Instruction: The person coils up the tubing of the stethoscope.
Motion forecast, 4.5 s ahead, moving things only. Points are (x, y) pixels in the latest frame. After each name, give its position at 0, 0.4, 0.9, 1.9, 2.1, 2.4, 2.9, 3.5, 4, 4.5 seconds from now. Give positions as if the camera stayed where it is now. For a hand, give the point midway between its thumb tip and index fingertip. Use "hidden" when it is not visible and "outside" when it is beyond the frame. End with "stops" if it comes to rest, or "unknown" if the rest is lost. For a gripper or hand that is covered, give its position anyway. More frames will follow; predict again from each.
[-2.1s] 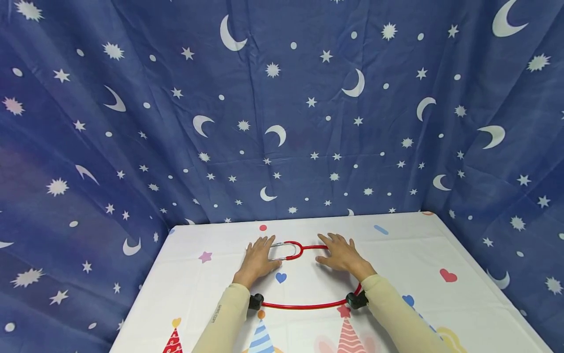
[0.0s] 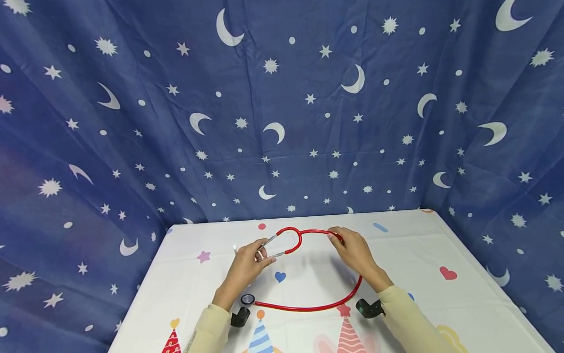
red stethoscope: (300, 233) (291, 226) (301, 241) (324, 263) (326, 261) (325, 260) (311, 239) (282, 218) (278, 219) (261, 214)
left hand: (273, 251) (262, 247) (269, 259) (298, 279) (299, 277) (299, 276) (287, 260) (267, 244) (261, 243) (247, 238)
right hand: (327, 235) (333, 238) (341, 227) (306, 224) (301, 232) (299, 245) (306, 260) (310, 276) (314, 289) (327, 287)

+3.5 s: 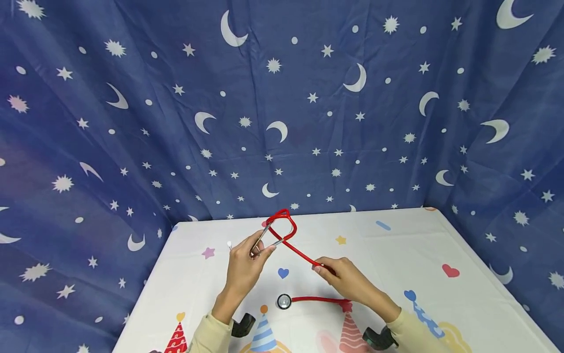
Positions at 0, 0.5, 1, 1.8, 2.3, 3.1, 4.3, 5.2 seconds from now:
red stethoscope: (285, 215) (281, 216) (265, 211) (283, 223) (312, 248) (343, 279) (283, 220) (262, 213)
left hand: (270, 240) (264, 239) (250, 234) (265, 242) (289, 260) (316, 286) (270, 238) (254, 228)
right hand: (312, 271) (316, 284) (329, 282) (340, 260) (340, 239) (329, 221) (313, 254) (314, 275)

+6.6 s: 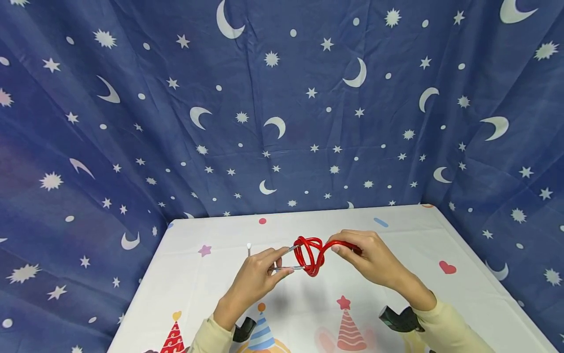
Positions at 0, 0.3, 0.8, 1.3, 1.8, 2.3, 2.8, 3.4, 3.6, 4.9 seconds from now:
red stethoscope: (310, 255) (318, 264) (320, 269) (320, 269) (320, 267) (306, 249) (300, 240) (294, 236) (295, 237) (306, 242)
left hand: (291, 261) (297, 269) (300, 273) (299, 274) (301, 273) (289, 260) (285, 251) (282, 249) (283, 250) (295, 253)
right hand: (329, 248) (327, 244) (317, 243) (315, 244) (311, 250) (307, 256) (300, 262) (305, 264) (308, 262) (313, 263)

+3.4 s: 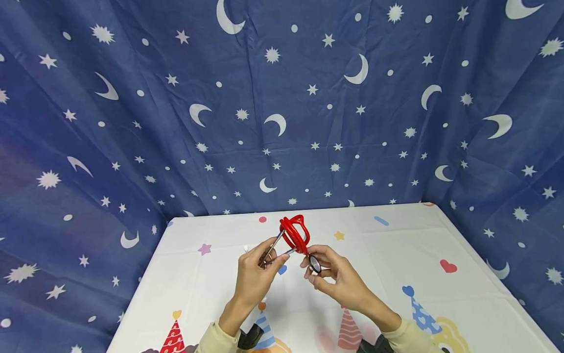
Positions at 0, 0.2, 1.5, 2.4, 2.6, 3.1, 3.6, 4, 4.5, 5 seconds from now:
red stethoscope: (295, 235) (296, 236) (307, 242) (308, 242) (308, 242) (307, 241) (312, 247) (315, 251) (314, 250) (317, 255)
left hand: (283, 248) (283, 249) (295, 252) (293, 253) (294, 253) (293, 253) (298, 258) (301, 261) stops
right hand: (306, 263) (309, 262) (314, 262) (317, 259) (318, 255) (322, 256) (326, 254) (324, 248) stops

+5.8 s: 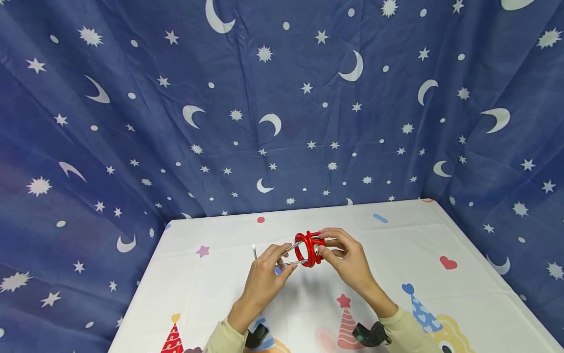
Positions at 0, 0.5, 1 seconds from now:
right hand: (317, 243) (314, 235) (309, 233)

